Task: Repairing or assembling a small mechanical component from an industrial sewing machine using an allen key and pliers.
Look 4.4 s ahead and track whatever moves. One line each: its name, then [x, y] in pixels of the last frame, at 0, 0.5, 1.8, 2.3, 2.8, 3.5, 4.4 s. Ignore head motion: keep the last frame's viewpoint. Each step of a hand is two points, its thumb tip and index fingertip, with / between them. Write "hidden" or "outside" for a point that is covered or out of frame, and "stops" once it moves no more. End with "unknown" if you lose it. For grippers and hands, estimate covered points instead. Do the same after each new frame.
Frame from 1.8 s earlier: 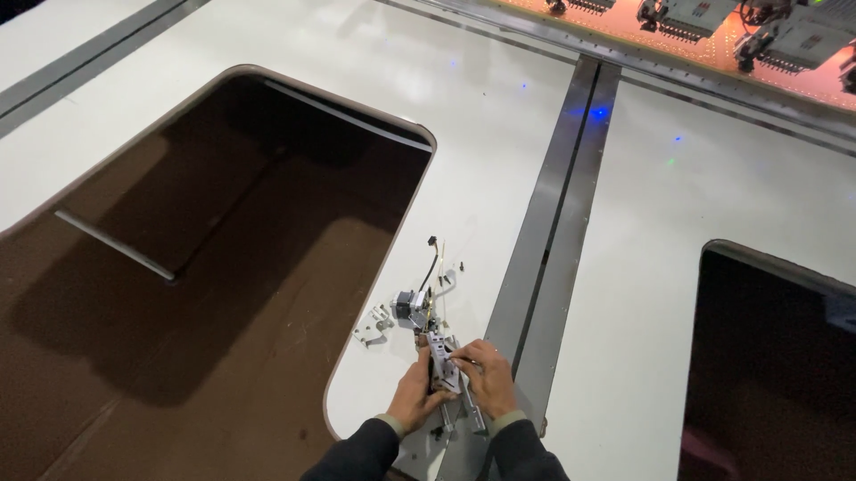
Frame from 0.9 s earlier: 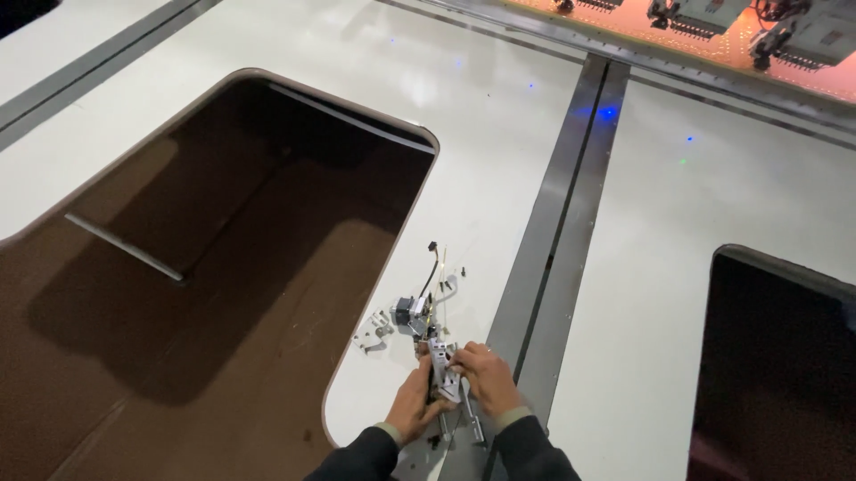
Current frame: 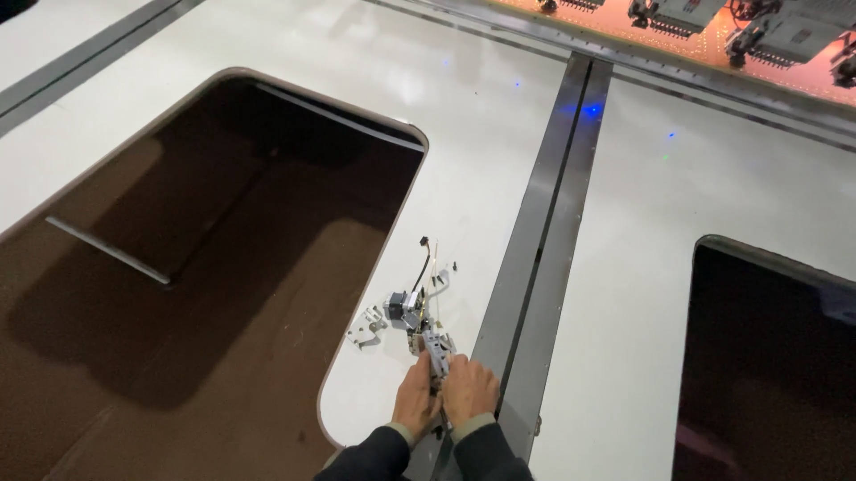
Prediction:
small motor assembly with cable: [405, 309] [405, 309] [413, 311] [418, 317] stops
black allen key: hidden hidden [468, 352] [478, 363] [488, 375] stops
left hand: [447, 381]/[438, 356] [447, 386]/[430, 346] [399, 332]/[413, 299] [417, 328]/[422, 302] [407, 316]/[402, 307] [404, 309]/[407, 311] [419, 320]/[415, 304]
right hand: [455, 369]/[456, 372] [455, 361]/[452, 373] [471, 357]/[473, 352] [459, 335]/[464, 332] [426, 324]/[426, 324] [426, 320]/[431, 325] [436, 329]/[431, 316]

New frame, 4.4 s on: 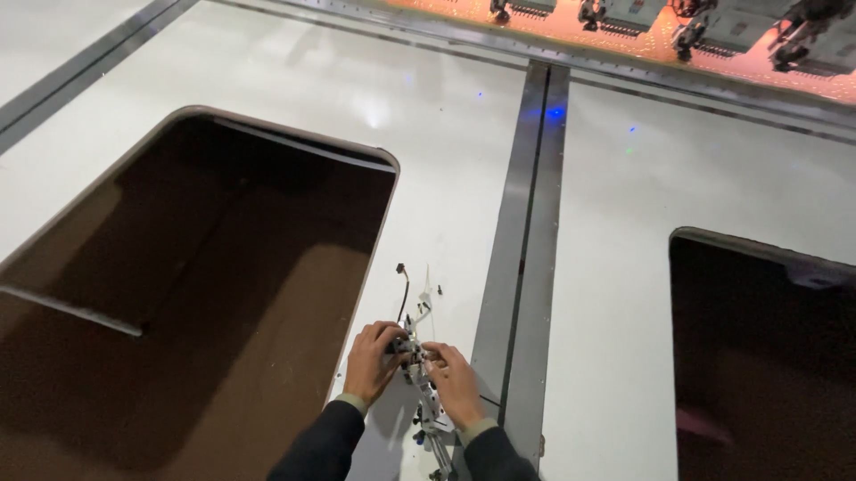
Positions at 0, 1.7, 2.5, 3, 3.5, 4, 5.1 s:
small motor assembly with cable: [407, 351] [358, 323] [358, 323] [358, 323] [358, 323] [358, 323] [422, 356]
orange-handled needle-nose pliers: hidden outside outside outside outside outside [445, 379]
right hand: [427, 361]/[421, 347] outside outside outside outside outside [449, 404]/[467, 394]

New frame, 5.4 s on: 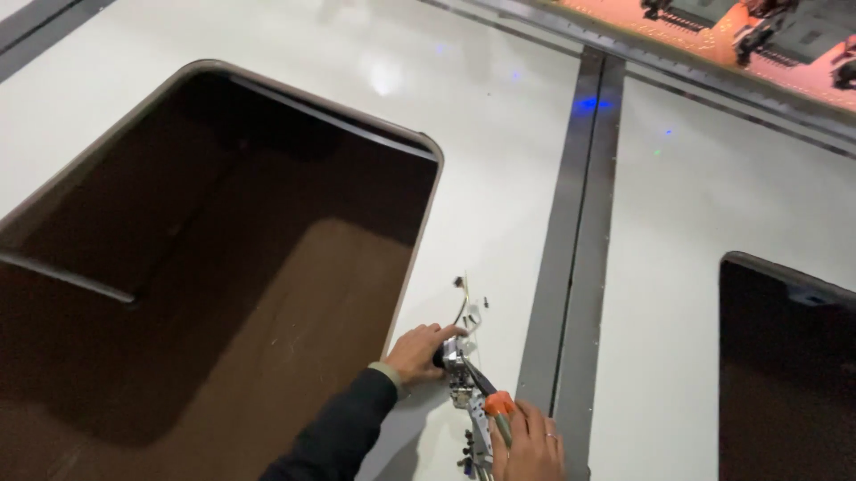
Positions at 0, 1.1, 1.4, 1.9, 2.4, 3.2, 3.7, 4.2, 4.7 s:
small motor assembly with cable: [453, 361] [464, 368] [469, 374] [470, 368] [474, 370] [467, 365] [470, 371] [473, 378] [469, 381]
orange-handled needle-nose pliers: [498, 402] [491, 429] [501, 437] [491, 442] [497, 419] [481, 386] [488, 393] [491, 405] [494, 414]
left hand: [443, 373]/[464, 335] [470, 374]/[469, 341] [465, 390]/[471, 347] [473, 384]/[475, 340] [463, 393]/[477, 335] [458, 388]/[466, 333] [466, 397]/[476, 337] [466, 409]/[485, 346] [460, 409]/[481, 355]
right hand: [490, 425]/[507, 410] [470, 442]/[499, 447] [486, 453]/[510, 459] [486, 474]/[495, 471] [487, 432]/[504, 441] [501, 421]/[493, 415] [495, 419]/[502, 403] [490, 437]/[504, 439] [485, 439]/[525, 421]

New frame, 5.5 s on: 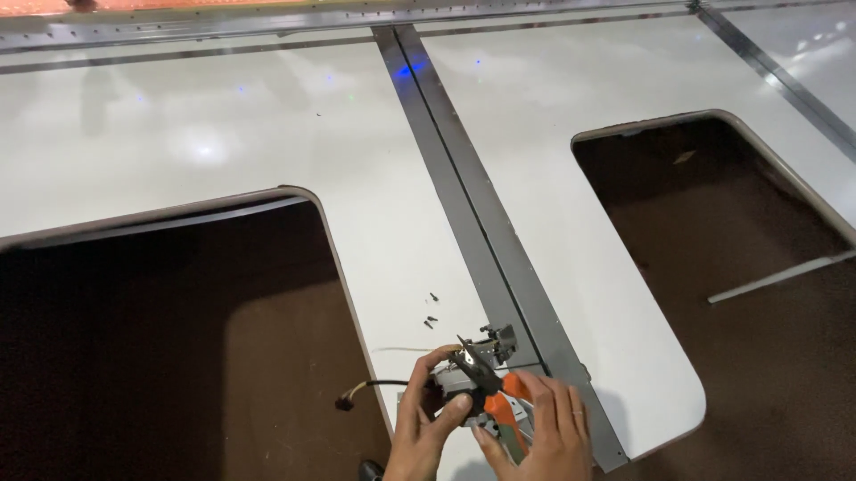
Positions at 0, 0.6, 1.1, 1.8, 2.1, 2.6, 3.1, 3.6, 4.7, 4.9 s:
small motor assembly with cable: [464, 373] [469, 373] [472, 399] [458, 387] [452, 384] [446, 380] [434, 370] [433, 367] [422, 369] [419, 370]
orange-handled needle-nose pliers: [506, 397] [547, 396] [535, 403] [548, 427] [555, 434] [563, 423] [529, 404] [523, 401] [518, 407] [508, 405]
left hand: [468, 386]/[461, 348] [474, 393]/[467, 351] [470, 375]/[476, 373] [452, 362]/[456, 367] [444, 363]/[449, 362] [435, 362]/[441, 359] [427, 357]/[432, 347] [421, 355]/[427, 341] [429, 367]/[433, 352] [427, 368]/[430, 354]
right hand: [480, 422]/[518, 373] [511, 402]/[513, 393] [487, 412]/[524, 371] [516, 438]/[551, 376] [547, 434]/[573, 428] [550, 447]/[555, 440] [530, 406]/[554, 422] [525, 407]/[553, 424] [546, 416]/[552, 424] [520, 421]/[539, 417]

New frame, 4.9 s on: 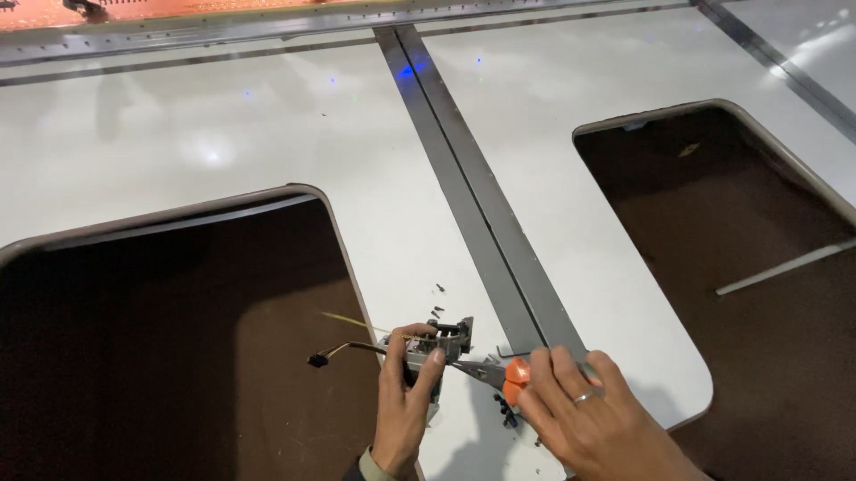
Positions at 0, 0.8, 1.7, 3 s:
small motor assembly with cable: [429, 353] [432, 354] [455, 377] [421, 328]
orange-handled needle-nose pliers: [516, 381] [518, 405] [501, 356] [559, 327]
left hand: [437, 350]/[439, 337] [442, 355]/[442, 345] [461, 366]/[460, 356] [432, 337]/[434, 321]
right hand: [528, 395]/[546, 391] [525, 430]/[542, 415] [475, 389]/[509, 375] [563, 346]/[560, 334]

